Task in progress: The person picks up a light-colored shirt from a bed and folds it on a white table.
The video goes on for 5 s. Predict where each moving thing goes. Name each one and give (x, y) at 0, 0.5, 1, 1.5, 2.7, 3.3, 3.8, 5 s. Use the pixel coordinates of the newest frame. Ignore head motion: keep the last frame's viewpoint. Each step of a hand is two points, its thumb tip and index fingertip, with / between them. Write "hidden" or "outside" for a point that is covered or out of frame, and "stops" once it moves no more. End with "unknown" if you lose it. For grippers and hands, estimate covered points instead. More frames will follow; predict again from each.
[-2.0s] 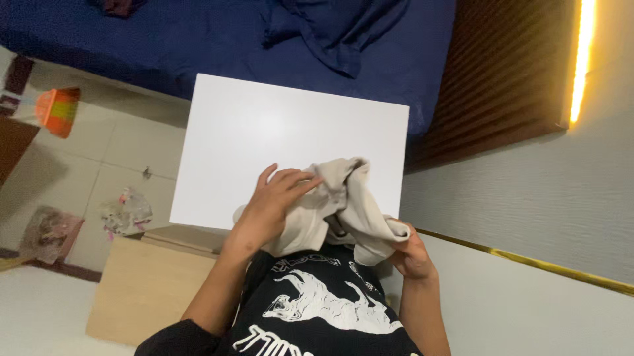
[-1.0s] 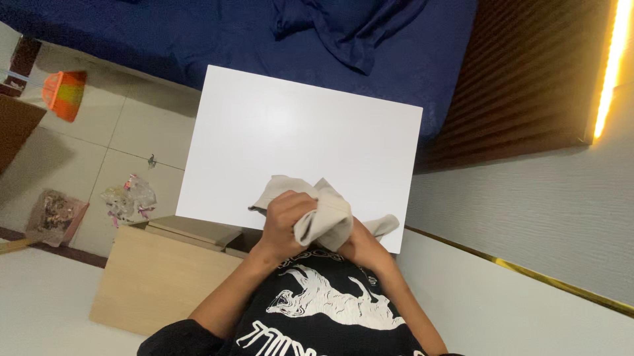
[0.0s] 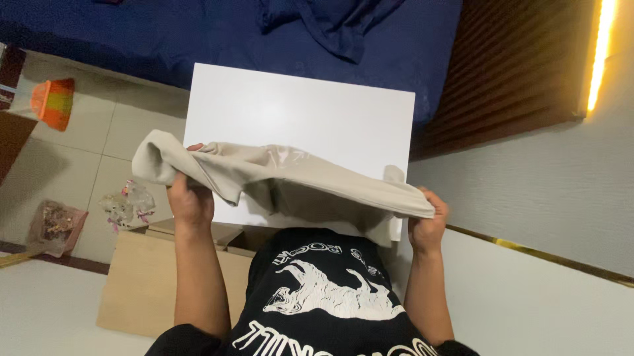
beige printed T-shirt: (292, 183) (312, 185) (314, 182) (310, 181) (332, 167) (340, 177) (338, 174) (333, 182)
left hand: (184, 160)/(197, 149) (254, 198)/(234, 186) (288, 190)/(261, 165) (311, 210)/(314, 174) (292, 197)/(297, 182) (289, 200)/(280, 177) (283, 192)/(288, 175) (269, 166)/(267, 161)
right hand: (416, 198)/(406, 200) (344, 227)/(347, 203) (375, 214)/(382, 202) (355, 212)/(350, 199) (361, 193)/(363, 176) (366, 201)/(367, 179) (389, 193)/(385, 186) (407, 176)/(404, 173)

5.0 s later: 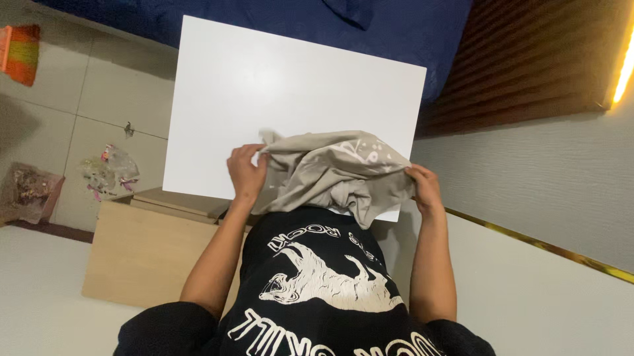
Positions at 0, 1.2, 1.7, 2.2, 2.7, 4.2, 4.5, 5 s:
beige printed T-shirt: (332, 173) (315, 177) (314, 177) (319, 173) (335, 166) (310, 136) (311, 149) (320, 157)
left hand: (266, 153)/(264, 148) (285, 175)/(278, 158) (276, 177)/(275, 167) (276, 159)/(278, 149) (286, 152)/(290, 141) (173, 100)/(183, 87) (179, 116)/(185, 109) (245, 176)/(222, 158)
right hand: (407, 170)/(404, 167) (348, 191)/(351, 195) (342, 199)/(352, 178) (374, 174)/(376, 173) (398, 164)/(405, 156) (430, 163)/(425, 152) (433, 171)/(431, 163) (378, 182)/(402, 169)

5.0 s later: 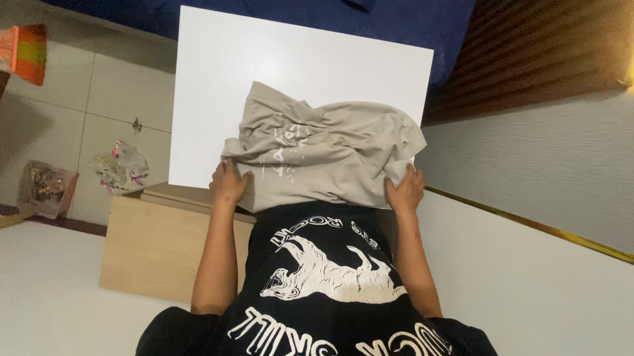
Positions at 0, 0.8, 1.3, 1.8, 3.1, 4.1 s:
beige printed T-shirt: (325, 153) (333, 146) (331, 159) (336, 159) (322, 143) (322, 137)
left hand: (250, 174)/(227, 157) (236, 145)/(237, 137) (225, 174)/(217, 162) (262, 162)/(255, 158) (217, 177)/(212, 167) (208, 137)/(210, 146)
right hand: (386, 178)/(409, 164) (440, 166)/(440, 157) (415, 192)/(429, 186) (416, 181)/(419, 184) (402, 194)/(423, 181) (443, 169)/(437, 162)

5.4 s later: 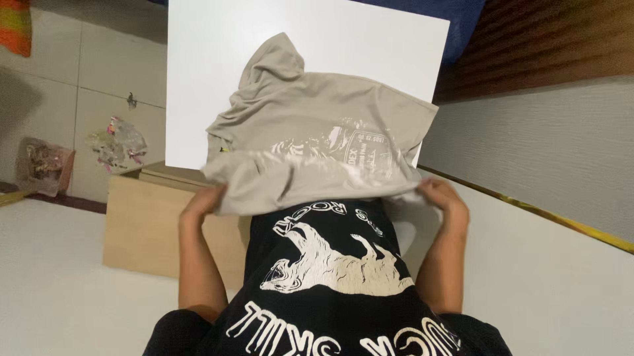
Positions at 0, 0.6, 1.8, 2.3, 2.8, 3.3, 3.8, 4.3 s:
beige printed T-shirt: (319, 138) (313, 138) (335, 140) (378, 160) (391, 126) (355, 184) (334, 218) (318, 143)
left hand: (227, 183)/(223, 191) (236, 172)/(225, 177) (343, 209)/(360, 199) (328, 167)/(328, 152) (250, 88)/(266, 64) (219, 145)/(218, 125) (202, 232)/(214, 211) (285, 141)/(282, 123)
right hand: (419, 189)/(421, 181) (383, 170)/(391, 160) (351, 160)/(353, 151) (421, 142)/(433, 159) (516, 132)/(551, 134) (502, 235)/(526, 219) (499, 263)/(478, 214) (367, 164)/(376, 139)

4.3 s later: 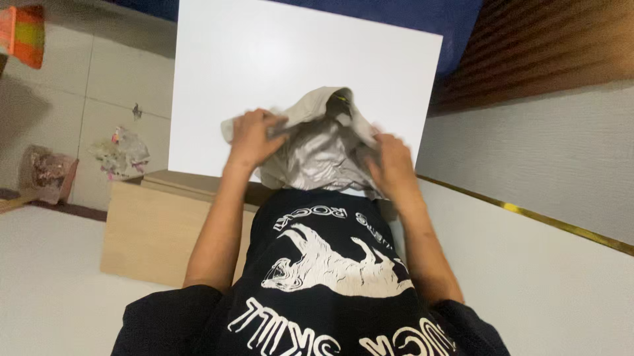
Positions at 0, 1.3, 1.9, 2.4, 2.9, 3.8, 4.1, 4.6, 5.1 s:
beige printed T-shirt: (319, 140) (331, 133) (329, 128) (327, 136) (333, 125) (337, 123) (336, 122) (337, 123) (334, 127)
left hand: (287, 138)/(284, 121) (284, 132)/(275, 101) (300, 117)/(282, 96) (292, 158)/(286, 138) (290, 133)/(289, 123) (311, 149)/(287, 131) (302, 147)/(297, 142) (289, 145)/(294, 148) (281, 144)/(287, 140)
right hand: (367, 161)/(375, 137) (394, 163)/(408, 147) (392, 109)/(389, 96) (359, 162)/(365, 149) (394, 131)/(399, 127) (343, 158)/(344, 135) (336, 152)/(340, 144) (320, 163)/(326, 157) (331, 172)/(325, 164)

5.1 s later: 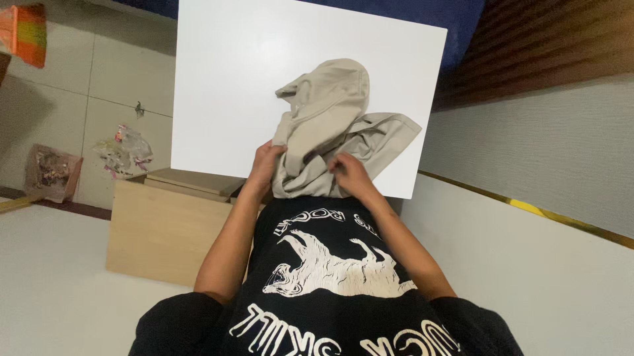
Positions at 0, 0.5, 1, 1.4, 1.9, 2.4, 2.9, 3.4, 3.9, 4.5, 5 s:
beige printed T-shirt: (339, 129) (313, 128) (328, 72) (323, 117) (324, 109) (305, 135) (300, 134) (315, 138) (332, 137) (329, 133) (320, 117)
left hand: (285, 146)/(292, 142) (242, 132)/(253, 119) (178, 58)/(167, 19) (180, 98)/(180, 57) (245, 149)/(249, 149) (221, 158)/(215, 154) (244, 117)/(240, 97) (267, 135)/(270, 114) (290, 160)/(291, 148) (242, 77)/(245, 75) (268, 168)/(256, 147)
right hand: (336, 174)/(330, 165) (372, 171)/(371, 159) (509, 83)/(497, 89) (477, 140)/(478, 135) (351, 178)/(349, 174) (362, 177)/(370, 178) (385, 165)/(400, 145) (434, 136)/(432, 135) (363, 169)/(381, 144) (388, 179)/(395, 178) (387, 177)/(393, 174)

